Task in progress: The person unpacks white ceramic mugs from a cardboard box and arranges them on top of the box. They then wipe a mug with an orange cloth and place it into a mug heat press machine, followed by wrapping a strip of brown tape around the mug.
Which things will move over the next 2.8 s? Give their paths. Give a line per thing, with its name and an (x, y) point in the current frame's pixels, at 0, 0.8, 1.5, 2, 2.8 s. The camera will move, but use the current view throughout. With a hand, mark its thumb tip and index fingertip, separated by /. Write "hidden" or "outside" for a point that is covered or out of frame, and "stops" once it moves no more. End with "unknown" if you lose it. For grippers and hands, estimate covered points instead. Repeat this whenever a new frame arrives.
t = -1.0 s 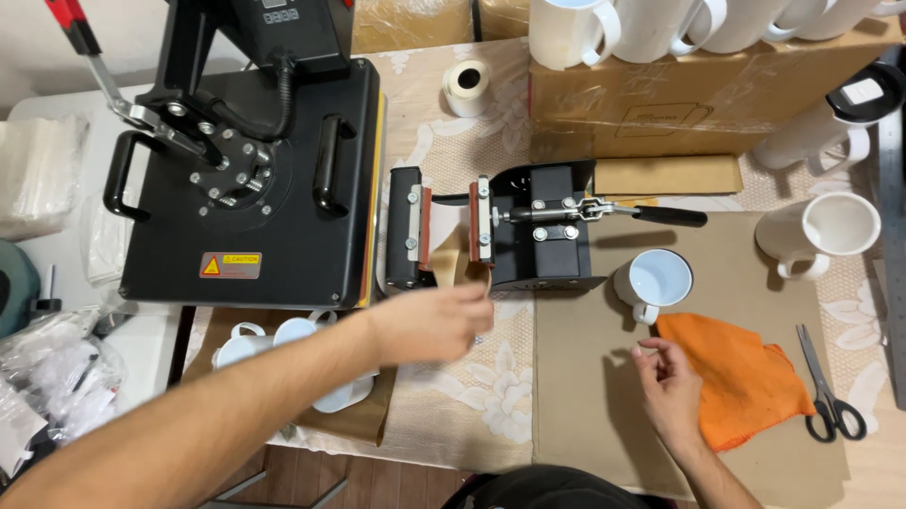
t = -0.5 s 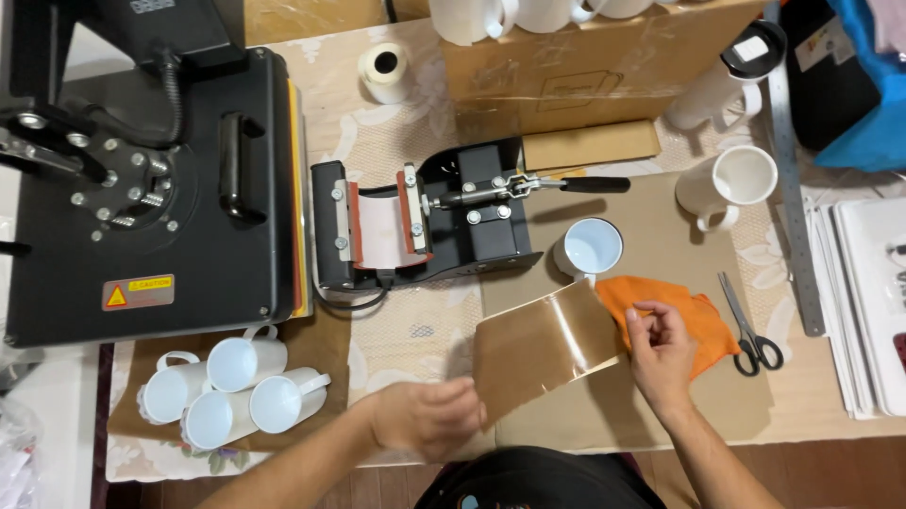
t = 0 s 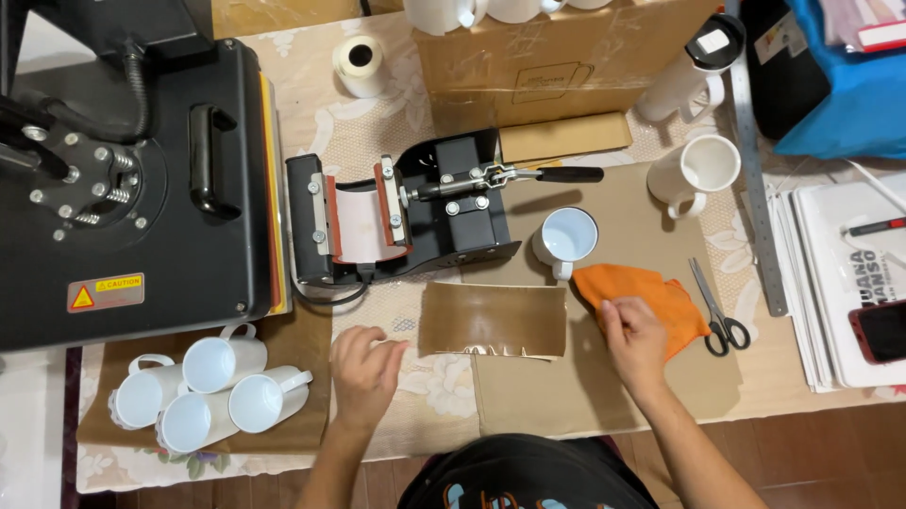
brown glossy sheet: (493, 321) (490, 327) (499, 366) (499, 366) (450, 352)
white mug with dark rim: (565, 239) (565, 239) (622, 258) (503, 334) (494, 327)
left hand: (407, 346)/(401, 344) (428, 326)/(424, 330) (401, 381)/(402, 370) (410, 357)/(410, 350) (443, 321)/(443, 317)
right hand: (606, 304)/(605, 327) (560, 286)/(573, 284) (632, 259)/(628, 261) (518, 317)/(516, 325) (503, 307)/(521, 324)

